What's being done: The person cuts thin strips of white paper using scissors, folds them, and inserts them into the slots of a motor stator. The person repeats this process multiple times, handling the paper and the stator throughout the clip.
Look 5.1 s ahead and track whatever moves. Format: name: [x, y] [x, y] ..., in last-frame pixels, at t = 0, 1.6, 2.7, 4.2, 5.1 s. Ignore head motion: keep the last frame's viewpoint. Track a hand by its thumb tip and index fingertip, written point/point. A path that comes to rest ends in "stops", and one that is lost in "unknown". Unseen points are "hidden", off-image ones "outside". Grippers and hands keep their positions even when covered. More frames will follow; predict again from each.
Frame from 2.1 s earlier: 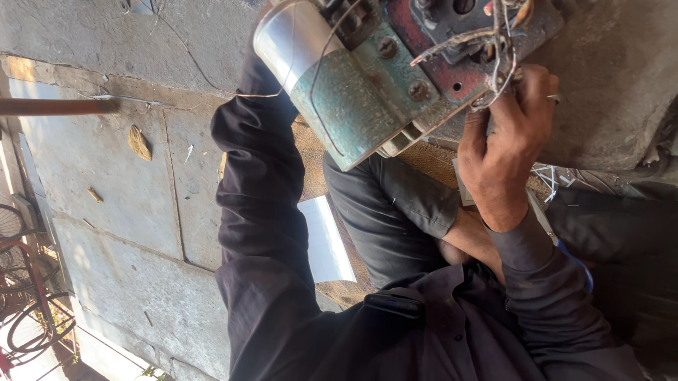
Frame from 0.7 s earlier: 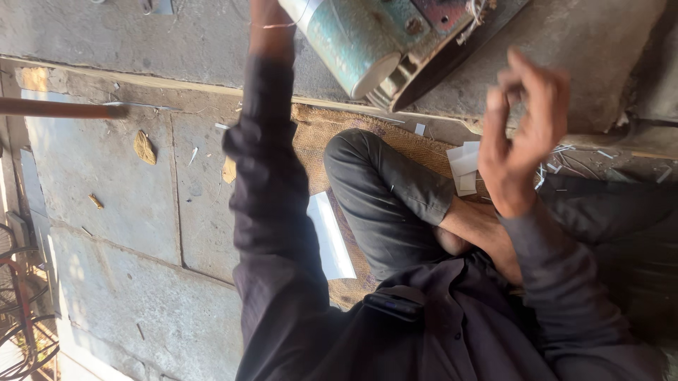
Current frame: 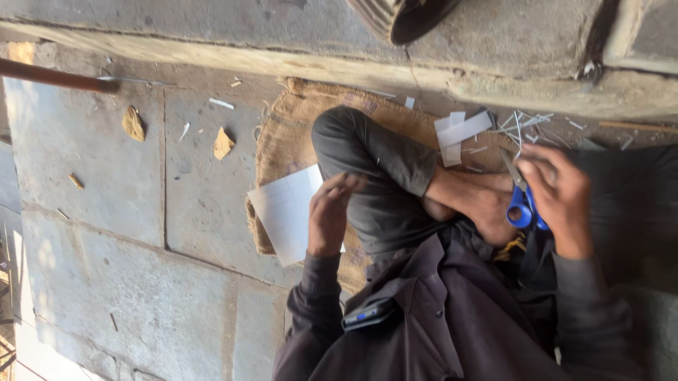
blue-handled scissors: [522, 195] [522, 195] [496, 191] [504, 192] [503, 192]
white paper strip: [464, 129] [432, 174] [478, 100] [522, 107] [522, 107]
left hand: [334, 196]/[347, 178] [433, 192]/[438, 180] [467, 140]/[468, 145] [499, 146]/[499, 152] [498, 148]/[498, 152]

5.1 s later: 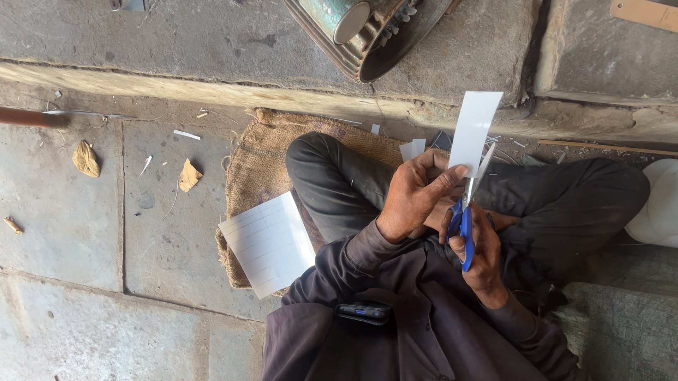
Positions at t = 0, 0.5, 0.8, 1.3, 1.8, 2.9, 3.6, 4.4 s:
left hand: [459, 171]/[459, 174] [460, 172]/[457, 176] [461, 172]/[459, 178] [461, 173]/[456, 178] [462, 172]/[457, 176] [458, 171]/[459, 166] [458, 163]/[465, 135] [461, 166]/[465, 133]
right hand: [454, 237]/[452, 206] [455, 237]/[453, 204] [469, 247]/[453, 203] [457, 238]/[452, 206] [455, 237]/[453, 204] [455, 234]/[452, 210] [452, 234]/[451, 211] [461, 249]/[449, 205]

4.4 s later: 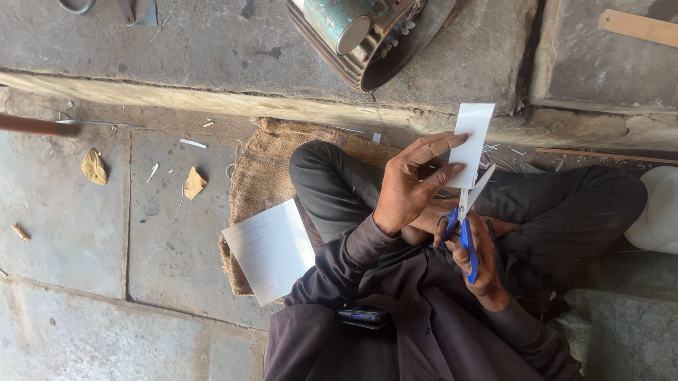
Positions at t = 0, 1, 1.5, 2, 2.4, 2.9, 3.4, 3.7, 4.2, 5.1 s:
blue-handled scissors: [463, 217] [475, 208] [474, 210] [472, 215] [482, 210] [487, 209] [508, 192] [525, 151] [541, 152] [482, 203]
white paper strip: [469, 145] [480, 159] [481, 160] [472, 165] [476, 179] [480, 185] [472, 184] [465, 201] [451, 165] [451, 159]
left hand: [459, 172]/[463, 140] [466, 185]/[474, 152] [464, 185]/[474, 153] [471, 166]/[478, 136] [477, 181]/[484, 151] [479, 188]/[487, 158] [474, 186]/[469, 126] [464, 199]/[458, 113] [468, 177]/[471, 166] [473, 166]/[472, 162]
right hand: [461, 254]/[449, 211] [463, 234]/[457, 210] [461, 230]/[460, 205] [462, 243]/[458, 210] [470, 238]/[460, 203] [470, 231]/[464, 201] [482, 217]/[497, 185] [500, 186]/[515, 148] [492, 172]/[523, 146] [469, 232]/[464, 194]

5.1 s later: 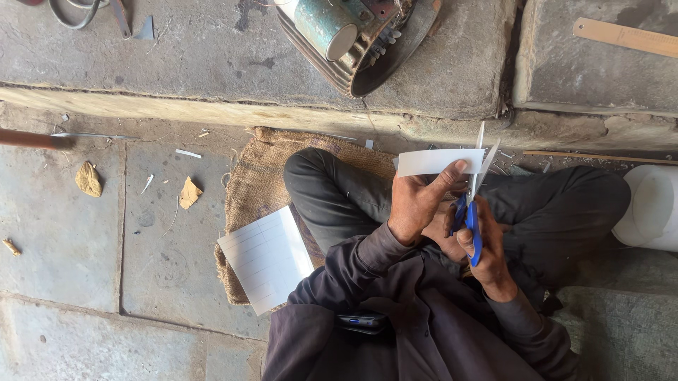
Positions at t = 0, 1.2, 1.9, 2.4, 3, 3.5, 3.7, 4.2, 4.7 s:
blue-handled scissors: [471, 202] [477, 208] [478, 203] [476, 203] [485, 209] [486, 224] stops
white paper strip: [441, 161] [440, 160] [444, 160] [445, 159] [444, 163] [447, 175] [452, 182] [457, 202] [458, 209]
left hand: [462, 167]/[461, 164] [460, 165]/[462, 164] [465, 166]/[464, 165] [466, 166]/[463, 165] [460, 175]/[467, 168] [458, 196]/[462, 190] [460, 205]/[458, 198] [444, 176]/[452, 169] [456, 184]/[458, 172]
right hand: [461, 232]/[455, 196] [463, 236]/[455, 205] [458, 229]/[456, 202] [456, 227]/[459, 208] [475, 222]/[490, 203] [498, 198]/[487, 188] [487, 191]/[480, 177] [469, 178]/[471, 167] [470, 182]/[473, 172]

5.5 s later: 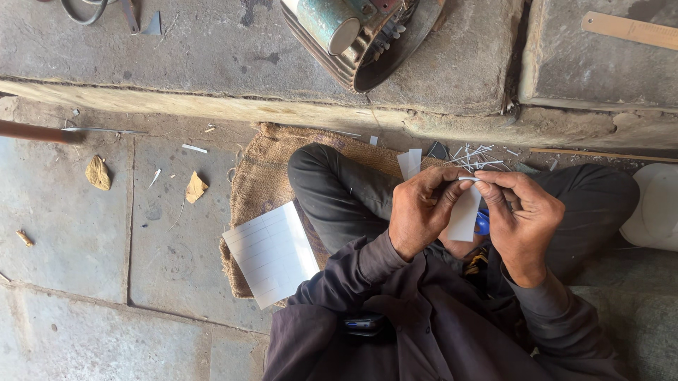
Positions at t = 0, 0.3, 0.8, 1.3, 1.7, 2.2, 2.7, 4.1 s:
white paper strip: [463, 210] [467, 214] [466, 212] [500, 191] [469, 202] [473, 208] [475, 208] [472, 218]
left hand: [469, 186]/[466, 173] [468, 189]/[469, 177] [459, 183]/[465, 176] [445, 183]/[450, 158] [464, 189]/[466, 180] [465, 187]/[467, 173] [472, 190]/[471, 175] [475, 190]/[479, 182]
right hand: [480, 180]/[485, 172] [480, 183]/[484, 176] [484, 188]/[490, 174] [515, 179]/[516, 170] [484, 182]/[485, 171] [482, 184]/[485, 178] [485, 188]/[489, 175] [495, 188]/[501, 183]

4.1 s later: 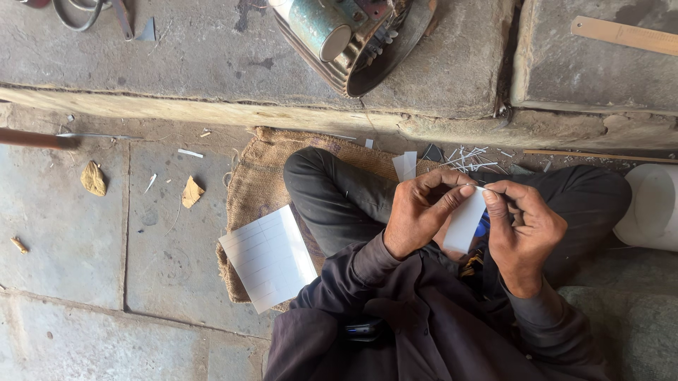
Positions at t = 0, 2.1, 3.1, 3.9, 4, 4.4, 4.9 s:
white paper strip: [465, 220] [526, 55] [524, 58] [525, 51] stops
long copper-tinted ruler: [625, 35] hidden outside outside outside outside outside
left hand: [468, 193]/[472, 184] [547, 107]/[563, 67] [549, 114]/[555, 61] [550, 112]/[550, 50] [550, 113]/[549, 51] [550, 116]/[552, 54] [554, 112]/[551, 48]
right hand: [487, 190]/[494, 185] [593, 38]/[597, 36] [565, 52]/[573, 42] [565, 46]/[571, 38] [563, 52]/[568, 43] [563, 65]/[566, 56] [584, 48]/[589, 39]

